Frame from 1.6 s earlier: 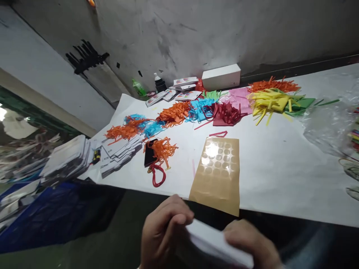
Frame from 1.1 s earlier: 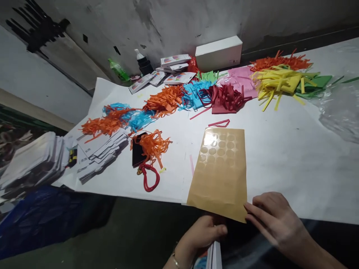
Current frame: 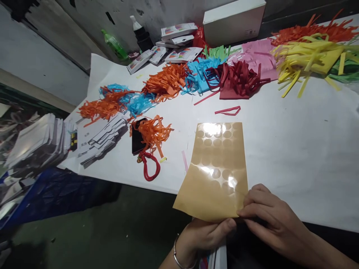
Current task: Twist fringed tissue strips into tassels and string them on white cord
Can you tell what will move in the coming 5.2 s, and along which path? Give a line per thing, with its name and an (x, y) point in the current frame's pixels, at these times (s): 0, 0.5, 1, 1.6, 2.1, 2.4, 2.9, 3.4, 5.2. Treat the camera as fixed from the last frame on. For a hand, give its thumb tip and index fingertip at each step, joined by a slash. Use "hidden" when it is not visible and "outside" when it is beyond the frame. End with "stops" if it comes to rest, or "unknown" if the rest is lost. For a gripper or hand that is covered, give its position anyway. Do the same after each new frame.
printed tassel kit packet: (217, 259) (218, 253) (216, 251) (216, 250) (207, 250) (215, 248) (259, 217) (256, 213) outside
brown sheet of round stickers: (215, 170) (220, 167) (221, 165) (230, 168) (227, 169) (234, 170) stops
left hand: (233, 224)/(240, 237) (229, 210)/(230, 231) (230, 210)/(230, 230) (234, 210)/(234, 230) (218, 214)/(220, 228) outside outside outside (231, 53)/(219, 45)
right hand: (247, 212)/(241, 219) (250, 212)/(239, 217) (254, 221)/(240, 222) (265, 230)/(243, 219) unknown

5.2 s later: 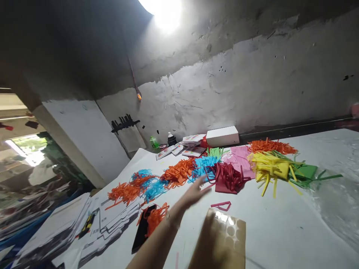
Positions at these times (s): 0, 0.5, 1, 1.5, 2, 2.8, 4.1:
brown sheet of round stickers: (222, 243) (248, 249) (315, 242) (311, 227) stops
stack of green fringed tissue: (303, 173) (303, 173) (303, 173) (294, 167) (312, 148) (275, 212) (290, 251)
left hand: (210, 187)/(208, 174) outside/(259, 259) (298, 217)/(294, 206) (278, 182)/(279, 183) (277, 150)/(269, 144) (282, 212)/(279, 199) (272, 215)/(276, 210)

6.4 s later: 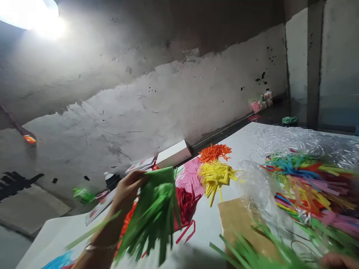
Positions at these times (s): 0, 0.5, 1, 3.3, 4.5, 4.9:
stack of green fringed tissue: (154, 205) (234, 156) (237, 167) stops
left hand: (151, 173)/(148, 175) (228, 157)/(226, 154) outside/(250, 243) outside outside outside

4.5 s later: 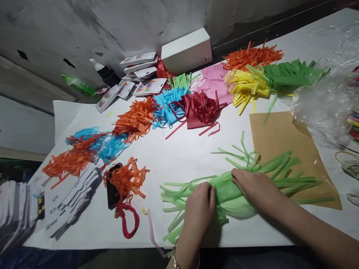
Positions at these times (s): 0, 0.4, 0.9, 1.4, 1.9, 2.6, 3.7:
green fringed tissue strip: (225, 187) (222, 187) (229, 190) (233, 195) (229, 192) (233, 201) (227, 201)
left hand: (210, 188)/(213, 195) (204, 193)/(210, 194) (222, 201)/(228, 196) (221, 203)/(224, 203) (213, 194)/(214, 198) (223, 205)/(226, 204) (221, 200)/(225, 206)
right hand: (239, 174)/(238, 181) (238, 198)/(228, 194) (238, 200)/(228, 194) (246, 197)/(242, 196) (242, 185)/(236, 184) (251, 204)/(238, 201) (235, 200)/(233, 207)

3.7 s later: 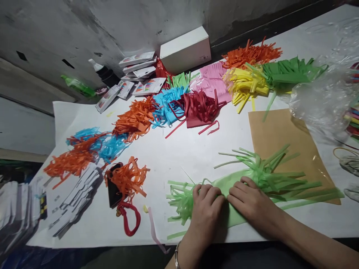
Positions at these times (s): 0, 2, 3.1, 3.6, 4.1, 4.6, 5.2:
green fringed tissue strip: (227, 197) (306, 221) hidden hidden hidden (289, 217) (280, 228)
left hand: (221, 197)/(225, 202) (300, 242)/(316, 233) (350, 119)/(349, 124) (318, 110)/(311, 106) outside/(344, 132) (306, 231)/(290, 222) (281, 234)/(287, 239)
right hand: (235, 196)/(233, 204) outside/(325, 237) unknown

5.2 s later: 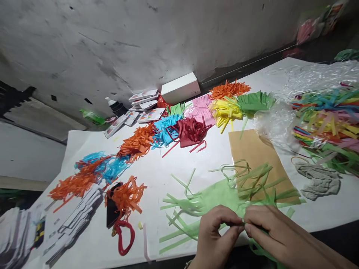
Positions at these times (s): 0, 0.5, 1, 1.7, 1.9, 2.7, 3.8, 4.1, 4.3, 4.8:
green fringed tissue strip: (245, 223) (246, 223) (189, 176) (182, 176) stops
green fringed tissue strip: (219, 200) (219, 200) (218, 209) (229, 216) (227, 203) (226, 204) (224, 207) (227, 212) stops
left hand: (241, 225)/(242, 226) (231, 223)/(239, 220) (159, 190)/(159, 183) (216, 223)/(225, 221) (213, 209)/(218, 210) (218, 212)/(225, 210) (216, 206)/(220, 210) (217, 212)/(219, 218) (214, 210)/(217, 215) (217, 210)/(219, 210)
right hand: (248, 222)/(252, 238) (242, 226)/(240, 227) (245, 207)/(234, 197) (245, 219)/(234, 216) (238, 202)/(236, 205) (234, 210)/(225, 208) (227, 207)/(226, 209) (242, 210)/(234, 211) (243, 203)/(241, 207) (233, 209)/(232, 215)

